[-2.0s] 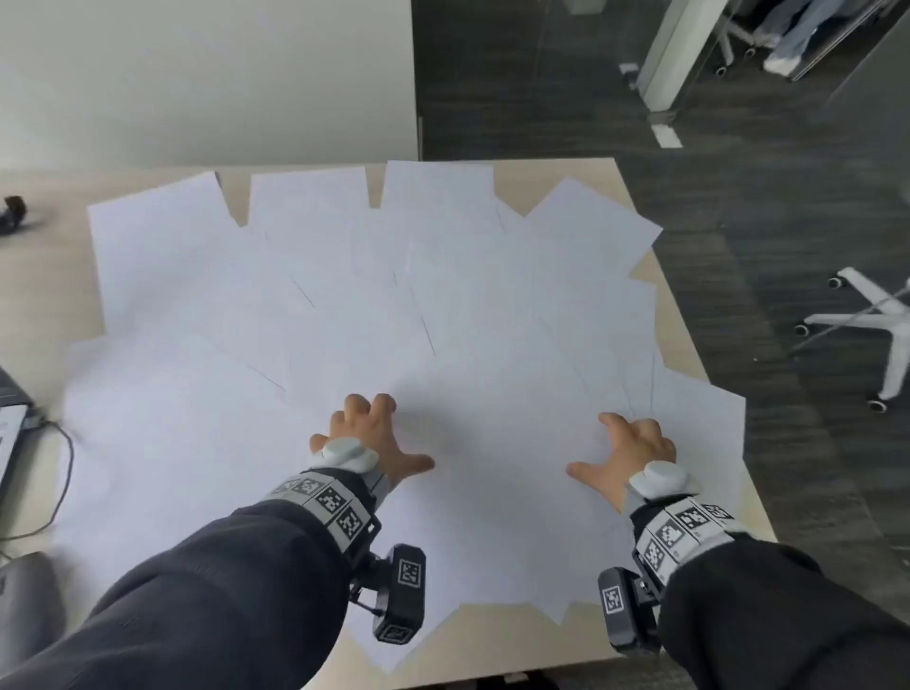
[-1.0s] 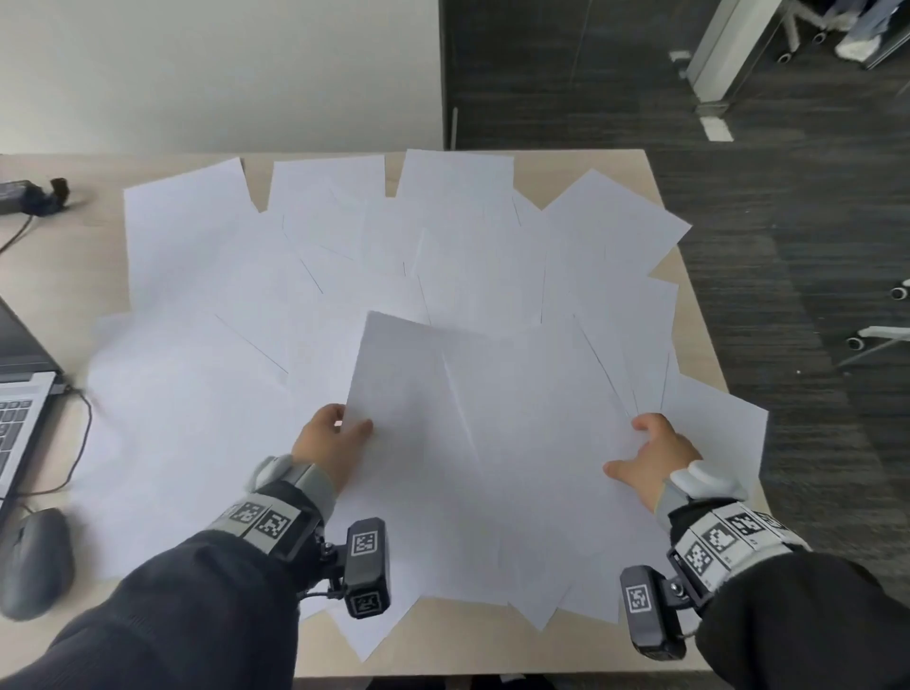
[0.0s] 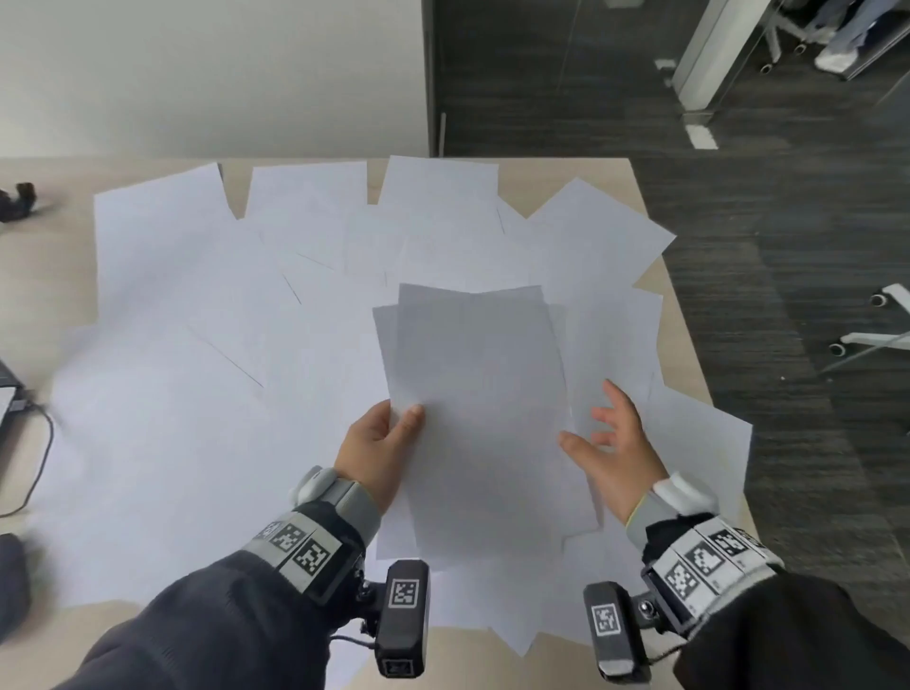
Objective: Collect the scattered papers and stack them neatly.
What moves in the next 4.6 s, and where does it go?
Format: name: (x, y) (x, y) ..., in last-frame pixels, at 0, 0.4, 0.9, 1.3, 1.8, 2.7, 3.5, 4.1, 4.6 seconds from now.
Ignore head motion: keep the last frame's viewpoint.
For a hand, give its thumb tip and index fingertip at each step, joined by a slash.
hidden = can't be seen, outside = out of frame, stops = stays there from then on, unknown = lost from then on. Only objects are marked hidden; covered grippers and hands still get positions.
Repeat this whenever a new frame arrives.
stack of white paper sheets: (481, 424) (469, 441) (543, 405) (527, 403) (493, 424) (563, 412) (610, 395) (586, 405) (578, 414)
white paper sheet: hidden (334, 384) (333, 388) (339, 390) (443, 406) hidden hidden hidden hidden
white paper sheet: hidden hidden hidden hidden hidden (449, 343) (457, 324) (568, 386) hidden
left hand: (419, 405)/(418, 425) (398, 389)/(399, 417) (402, 461)/(332, 401) (383, 458)/(334, 399) (463, 472)/(431, 408) (465, 442)/(455, 397) (484, 403)/(450, 344) (568, 466)/(547, 407) (548, 498)/(546, 432)
right hand: (563, 432)/(603, 382) (532, 442)/(526, 436) (602, 432)/(595, 427) (582, 432)/(570, 421) (550, 431)/(535, 424) (607, 448)/(603, 433) (657, 436)/(654, 413) (646, 398)/(631, 403) (603, 465)/(603, 452)

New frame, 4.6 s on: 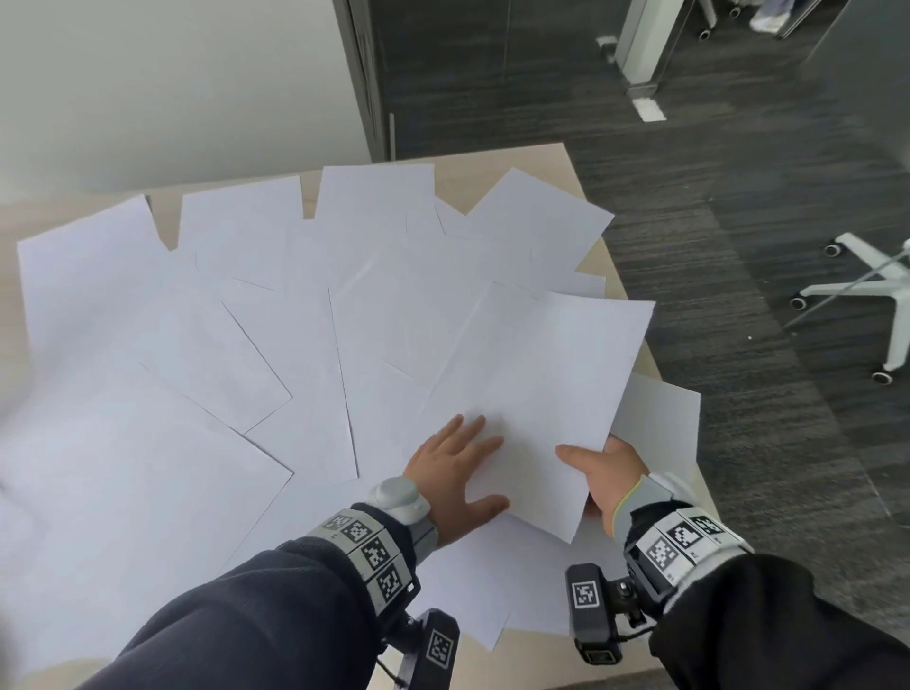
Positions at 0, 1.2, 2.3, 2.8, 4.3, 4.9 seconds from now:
stack of white paper sheets: (529, 405) (375, 409) (317, 435) (394, 384) (468, 403) (469, 417)
white paper sheet: (156, 481) (176, 524) (287, 438) hidden hidden hidden
white paper sheet: hidden hidden hidden (179, 375) (257, 397) (270, 396)
left hand: (504, 494)/(498, 428) (223, 526)/(144, 509) (257, 480)/(244, 441) (252, 413)/(172, 390) (325, 477)/(263, 420) (296, 443)/(277, 412)
right hand: (558, 454)/(556, 440) (428, 439)/(413, 426) (357, 444)/(346, 439) (433, 399)/(424, 392) (512, 421)/(503, 411) (509, 433)/(499, 421)

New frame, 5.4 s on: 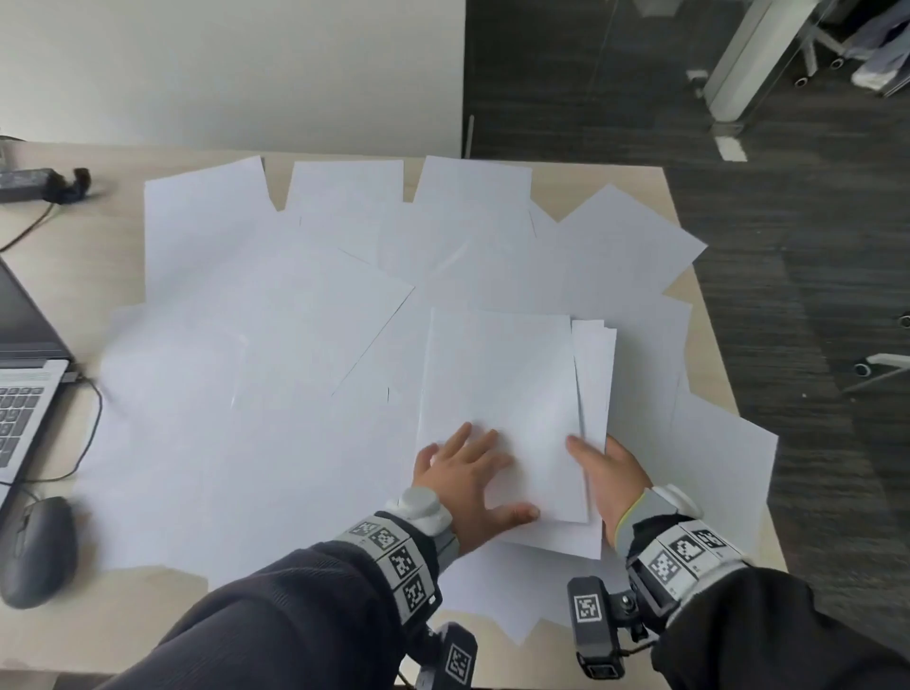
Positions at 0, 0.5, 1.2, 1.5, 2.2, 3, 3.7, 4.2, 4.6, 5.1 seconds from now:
stack of white paper sheets: (520, 434) (633, 422) (644, 425) (631, 428) (578, 449) (524, 322) (464, 355) (408, 402) (374, 402) (388, 403)
white paper sheet: hidden (436, 434) (460, 423) (466, 413) (573, 441) hidden hidden hidden hidden hidden
left hand: (532, 504)/(509, 451) (482, 489)/(464, 409) (511, 508)/(468, 407) (485, 452)/(456, 400) (605, 517)/(574, 433) (426, 350)/(434, 325) (387, 415)/(392, 405) (356, 458)/(355, 452) (320, 458)/(321, 449) (339, 458)/(337, 450)
right hand: (569, 432)/(562, 431) (683, 454)/(678, 436) (703, 462)/(691, 447) (691, 462)/(680, 451) (622, 479)/(614, 462) (567, 408)/(572, 409) (519, 409)/(510, 405) (499, 419)/(503, 420) (499, 456)/(543, 396) (524, 435)/(561, 392)

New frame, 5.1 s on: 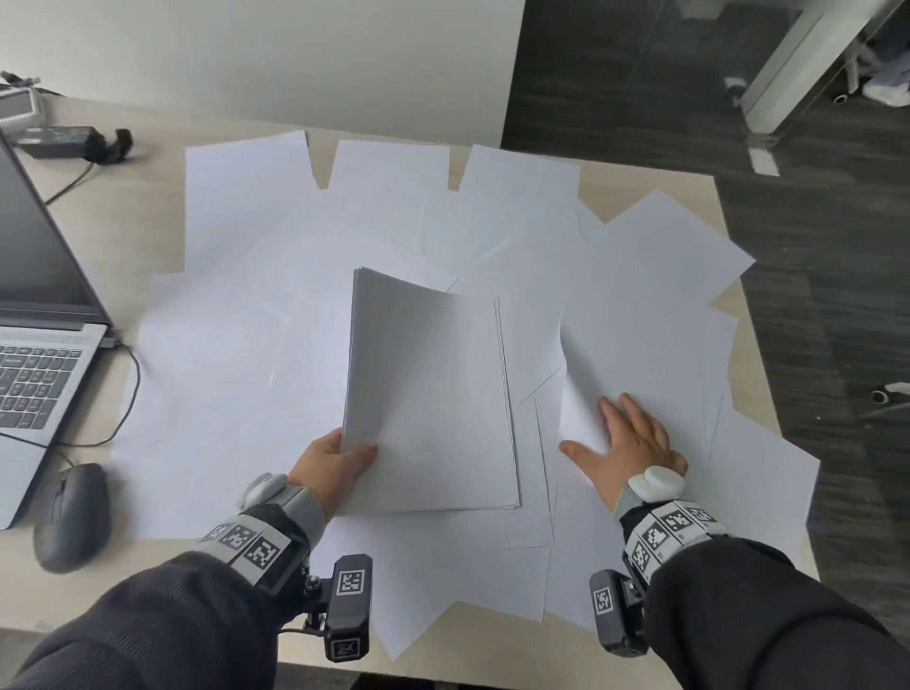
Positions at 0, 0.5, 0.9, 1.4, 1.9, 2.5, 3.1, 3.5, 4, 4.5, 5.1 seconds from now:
stack of white paper sheets: (429, 396) (504, 413) (538, 418) (479, 386) (471, 385) (514, 404) (552, 410) (573, 406) (617, 415) (655, 419) (692, 419)
white paper sheet: (633, 405) (572, 403) (565, 413) hidden hidden hidden hidden hidden hidden hidden hidden
white paper sheet: hidden (686, 399) (686, 399) (686, 399) (657, 392) (679, 400) (691, 415) (702, 422) (720, 434) hidden hidden
left hand: (378, 447)/(377, 439) (463, 429)/(461, 440) (488, 462)/(479, 451) (427, 420)/(426, 425) (423, 426)/(420, 417) (453, 442)/(457, 430) (488, 446)/(494, 434) (510, 438)/(519, 419) (556, 447)/(561, 430) (594, 447)/(594, 435) (606, 451)/(603, 429)
right hand: (566, 439)/(604, 399) (511, 442)/(534, 396) (535, 465)/(534, 416) (600, 419)/(623, 388) (591, 422)/(626, 383) (663, 425)/(659, 422) (615, 478)/(646, 429) (665, 468)/(684, 433) (700, 481)/(733, 438) (715, 491)/(737, 448) (737, 467)/(733, 446)

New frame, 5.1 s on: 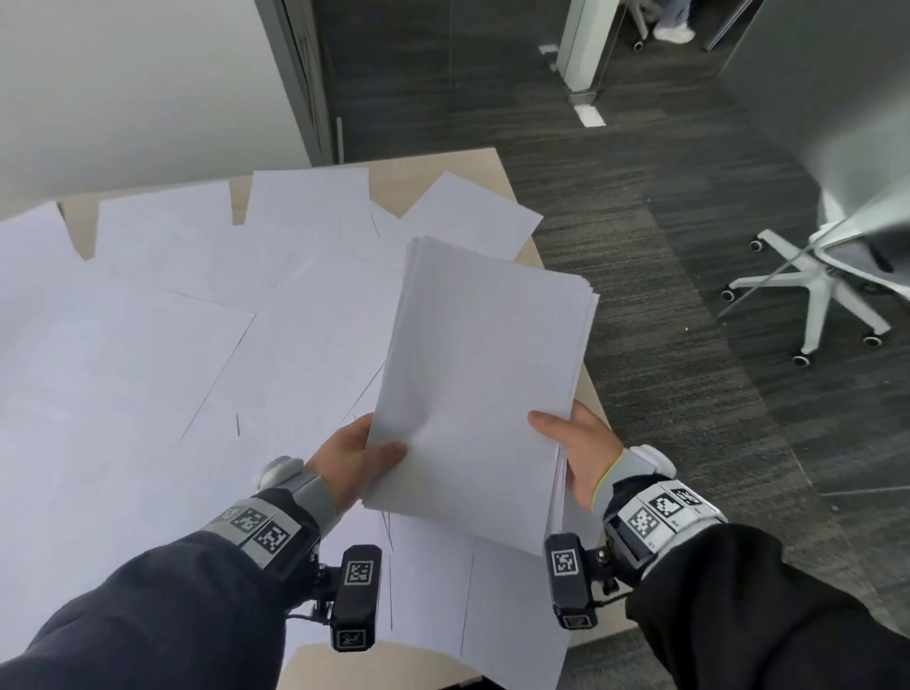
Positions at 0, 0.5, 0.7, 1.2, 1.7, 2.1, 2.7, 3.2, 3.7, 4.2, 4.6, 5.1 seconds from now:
stack of white paper sheets: (481, 387) (446, 366) (459, 365) (490, 367) (699, 480) (691, 508) (677, 500) (631, 488) (645, 497) (602, 474) (603, 469) (614, 432)
white paper sheet: (550, 441) (550, 441) (550, 441) (550, 441) (550, 441) (540, 476) (531, 454) (539, 436) (603, 446) (624, 469) hidden hidden
left hand: (401, 446)/(408, 422) (381, 400)/(373, 371) (394, 422)/(388, 388) (425, 416)/(428, 409) (561, 516)/(569, 481) (550, 558)/(555, 453) (555, 571)/(539, 448) (561, 480)/(549, 436) (590, 475)/(589, 441) (581, 496)/(598, 444) (566, 514)/(586, 454) (449, 410)/(428, 349)
right hand: (530, 418)/(528, 399) (495, 394)/(500, 370) (488, 408)/(493, 396) (523, 427)/(523, 418) (717, 529)/(715, 521) (720, 558)/(722, 548) (718, 545)/(717, 536) (677, 528)/(673, 513) (689, 536)/(683, 524) (652, 495)/(651, 495) (635, 485)/(637, 484) (650, 462)/(647, 452)

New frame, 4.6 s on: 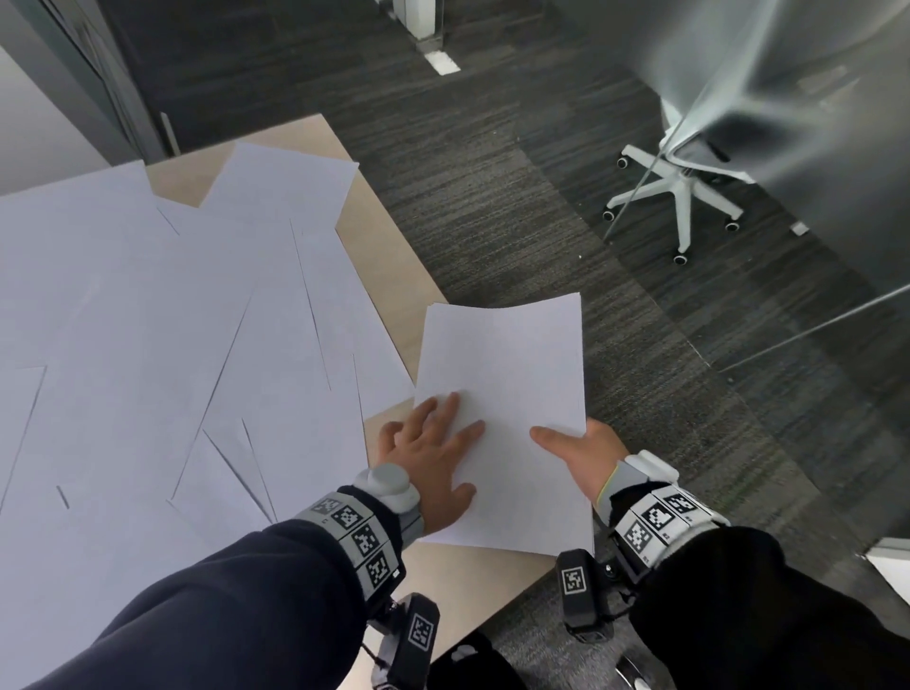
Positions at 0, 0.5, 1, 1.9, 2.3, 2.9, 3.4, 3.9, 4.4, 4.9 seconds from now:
stack of white paper sheets: (500, 424) (502, 384) (418, 380) (347, 384) (349, 396) (415, 368) (400, 367) (379, 380) (432, 376) (454, 405)
white paper sheet: (277, 384) (277, 384) (256, 413) (170, 380) (305, 375) hidden hidden hidden hidden hidden
white paper sheet: hidden hidden hidden hidden (196, 336) (217, 357) (222, 323) (336, 371) hidden hidden
white paper sheet: hidden (294, 564) (294, 564) (294, 564) (294, 564) (294, 564) (294, 564) (294, 564) (279, 550) (276, 524)
left hand: (472, 481)/(479, 415) (327, 415)/(286, 357) (266, 441)/(231, 403) (163, 449)/(144, 427) (330, 475)/(308, 415) (285, 406)/(211, 360) (247, 376)/(224, 363) (398, 446)/(374, 400) (348, 490)/(306, 410) (356, 561)/(311, 445)
right hand: (531, 430)/(535, 428) (539, 404)/(537, 395) (457, 387)/(455, 382) (393, 382)/(392, 377) (389, 342)/(406, 373) (454, 374)/(452, 371) (445, 373)/(442, 364) (405, 356)/(411, 368) (490, 379)/(478, 377) (521, 407)/(508, 406)

